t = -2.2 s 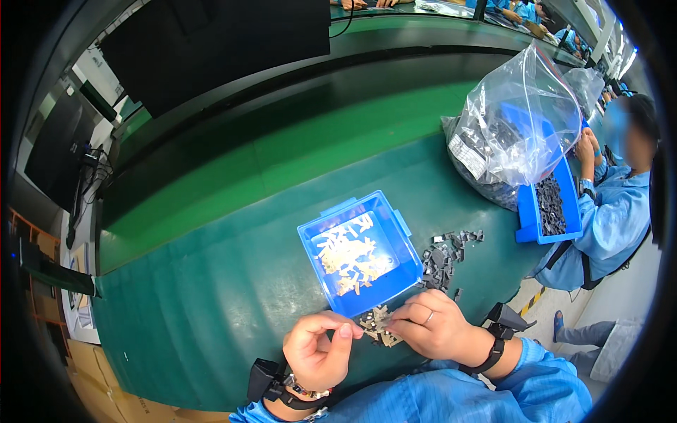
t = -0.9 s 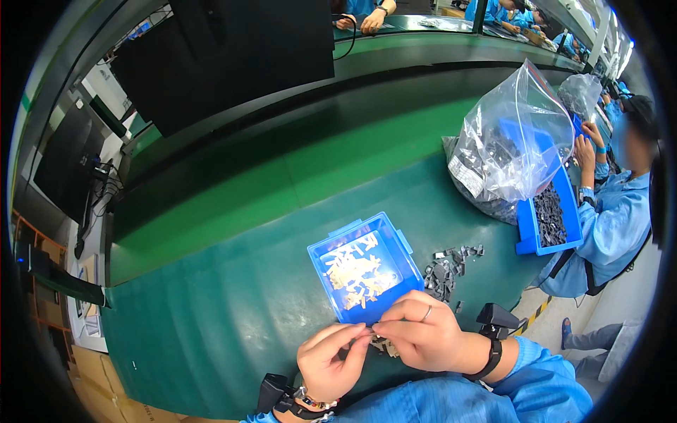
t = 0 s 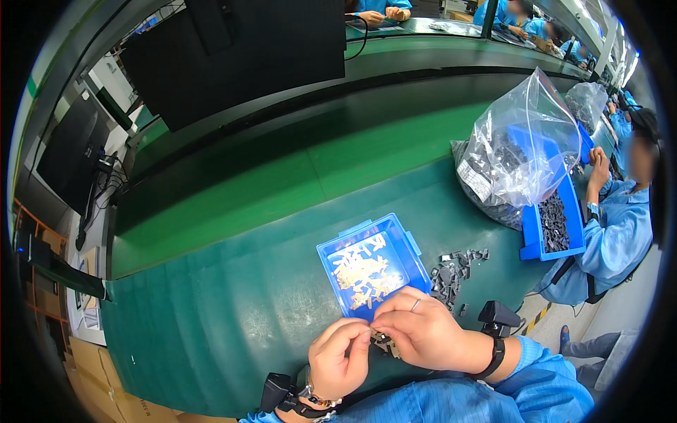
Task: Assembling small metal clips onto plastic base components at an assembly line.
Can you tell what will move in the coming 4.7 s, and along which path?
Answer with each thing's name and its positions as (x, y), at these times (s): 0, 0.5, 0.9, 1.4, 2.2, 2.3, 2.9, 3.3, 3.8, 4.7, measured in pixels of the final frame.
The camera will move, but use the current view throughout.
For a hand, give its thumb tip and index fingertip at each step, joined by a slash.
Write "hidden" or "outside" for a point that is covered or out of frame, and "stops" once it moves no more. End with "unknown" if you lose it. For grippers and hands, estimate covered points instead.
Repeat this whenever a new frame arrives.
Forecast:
thin gold and black clip: (371, 329) (366, 327) (370, 325) (372, 327) (371, 325) (371, 325) (370, 325) (380, 307) (374, 336) (388, 333)
left hand: (367, 330)/(367, 329) (360, 326)/(360, 325) (363, 327)/(362, 323) (368, 330)/(367, 324) (367, 327)/(365, 325) (366, 326)/(365, 325) (360, 323)/(360, 323) (357, 317)/(361, 310) (369, 338)/(372, 340) (381, 342)/(385, 333)
right hand: (382, 333)/(376, 326) (393, 307)/(391, 302) (383, 328)/(377, 321) (381, 330)/(376, 326) (382, 329)/(377, 325) (381, 329)/(377, 325) (381, 328)/(377, 325) (390, 313)/(385, 307) (399, 342)/(382, 338) (394, 341)/(393, 333)

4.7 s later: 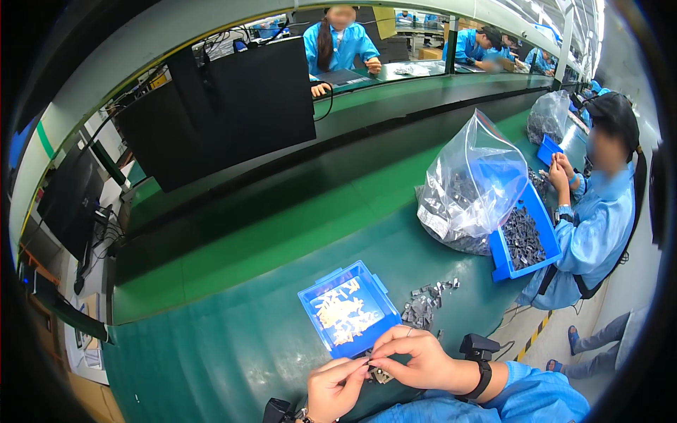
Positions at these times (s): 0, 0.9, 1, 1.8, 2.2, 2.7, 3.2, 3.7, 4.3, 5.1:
thin gold and black clip: (369, 360) (428, 280) (429, 280) (361, 353) (365, 353) (363, 354) (362, 354) (365, 356) (364, 358) hidden
left hand: (363, 368)/(367, 360) (368, 369)/(369, 360) (368, 369)/(369, 360) (357, 366)/(355, 356) (354, 364)/(353, 353) (354, 363)/(353, 352) (355, 364)/(354, 352) (356, 365)/(358, 355) (359, 371)/(360, 359) (358, 376)/(356, 362)
right hand: (375, 366)/(373, 359) (438, 298)/(432, 281) (438, 298)/(432, 281) (365, 363)/(361, 346) (371, 357)/(370, 354) (368, 357)/(367, 355) (368, 358)/(368, 353) (368, 359)/(367, 357) (367, 362)/(363, 351) (371, 371)/(360, 361)

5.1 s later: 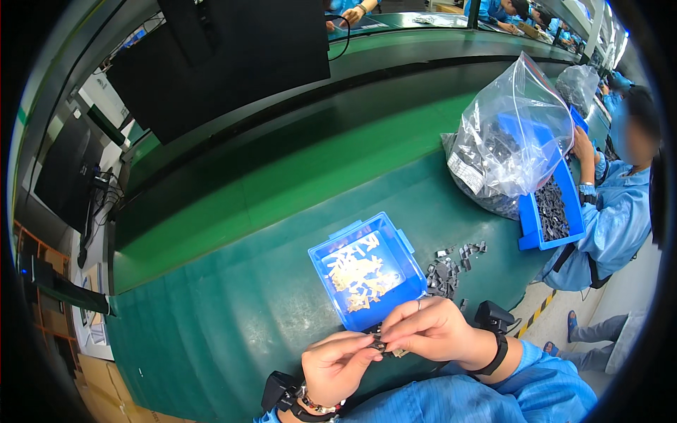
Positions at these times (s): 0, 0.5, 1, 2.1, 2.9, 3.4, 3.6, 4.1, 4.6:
small black plastic base: (378, 345) (402, 348) hidden hidden hidden hidden hidden hidden hidden
thin gold and black clip: hidden hidden hidden (395, 331) (368, 336) (371, 333) (367, 328) (372, 332) (370, 335)
left hand: (372, 350)/(371, 336) (385, 354)/(387, 325) (345, 339)/(349, 331) (372, 345)/(368, 337) (365, 336)/(365, 335) (368, 334)/(368, 334) (364, 332)/(362, 332) (369, 334)/(367, 334) (370, 340)/(365, 335)
right hand: (388, 349)/(378, 337) (406, 349)/(398, 339) (556, 221)/(561, 206) (408, 341)/(401, 329) (378, 339)/(368, 331) (382, 331)/(373, 327) (391, 310)/(383, 303) (379, 335)/(373, 329) (376, 338)/(373, 337)

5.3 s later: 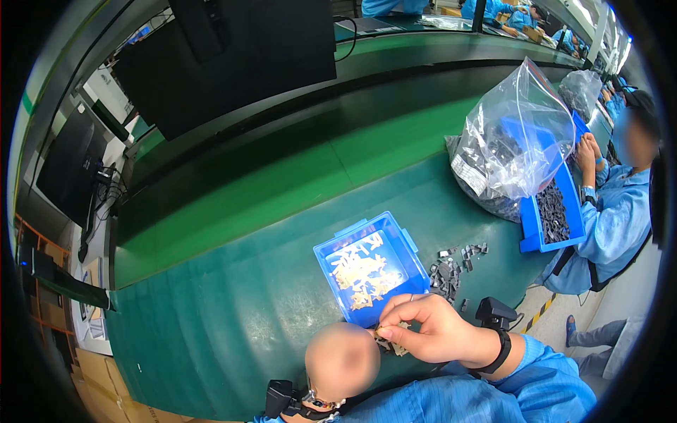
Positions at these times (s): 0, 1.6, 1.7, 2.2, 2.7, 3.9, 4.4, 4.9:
thin gold and black clip: (376, 333) (385, 336) (386, 337) (399, 341) (472, 248) (393, 330) stops
left hand: (368, 334)/(369, 331) (366, 340)/(376, 335) (368, 340)/(381, 339) (382, 349)/(388, 339) (376, 341)/(380, 336) (387, 339)/(386, 323) stops
right hand: (381, 335)/(381, 334) (394, 343)/(392, 336) (395, 344)/(392, 335) (411, 350)/(407, 349) (474, 272)/(474, 255) (400, 338)/(399, 336) stops

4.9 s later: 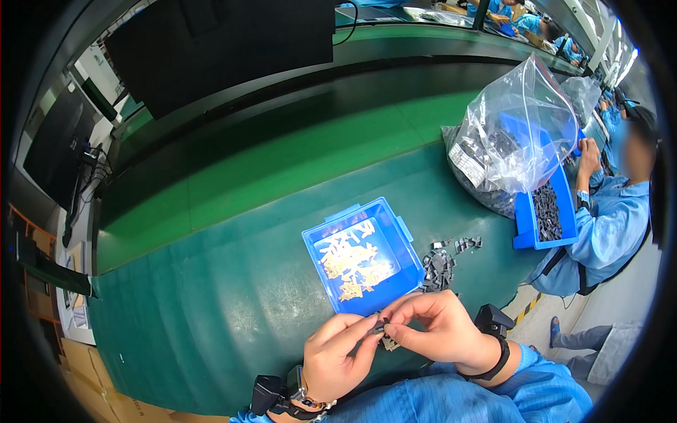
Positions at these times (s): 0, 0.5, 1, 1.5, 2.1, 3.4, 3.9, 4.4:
small black plastic base: (378, 328) (376, 328) (375, 330) (373, 324) (379, 338) (385, 354) (382, 352) (363, 349)
left hand: (375, 333)/(376, 315) (373, 335)/(374, 317) (370, 335)/(371, 320) (374, 335)/(375, 321) (375, 349)/(372, 326) (385, 360)/(377, 323) (374, 358)/(377, 334) (356, 357)/(355, 337)
right hand: (388, 332)/(386, 329) (385, 333)/(384, 330) (380, 336)/(380, 331) (381, 326)/(382, 326) (390, 344)/(390, 338) (399, 364)/(385, 351) (395, 359)/(383, 348) (374, 360)/(368, 351)

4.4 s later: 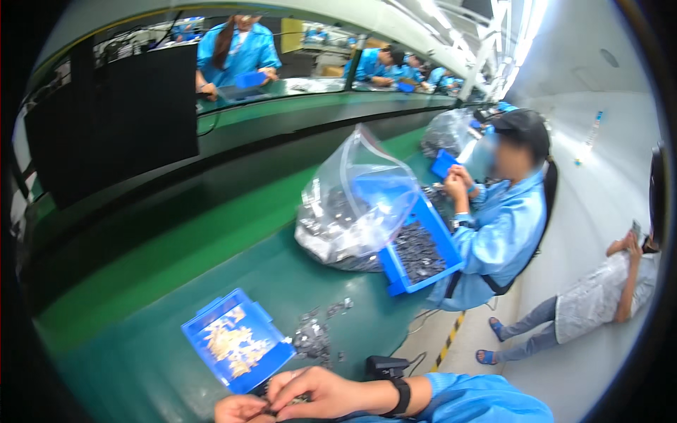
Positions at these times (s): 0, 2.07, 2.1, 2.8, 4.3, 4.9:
small black plastic base: (271, 410) (277, 399) (277, 399) (278, 397) (284, 394) (290, 394)
left hand: (272, 418)/(261, 402) (281, 400)/(268, 396) (281, 401)/(268, 397) (277, 399)/(268, 395) (277, 399)/(277, 392) (288, 404)/(275, 393)
right hand: (282, 417)/(273, 411) (290, 404)/(281, 395) (290, 404)/(280, 395) (293, 396)/(281, 388) (296, 398)/(292, 394) (302, 401)/(300, 399)

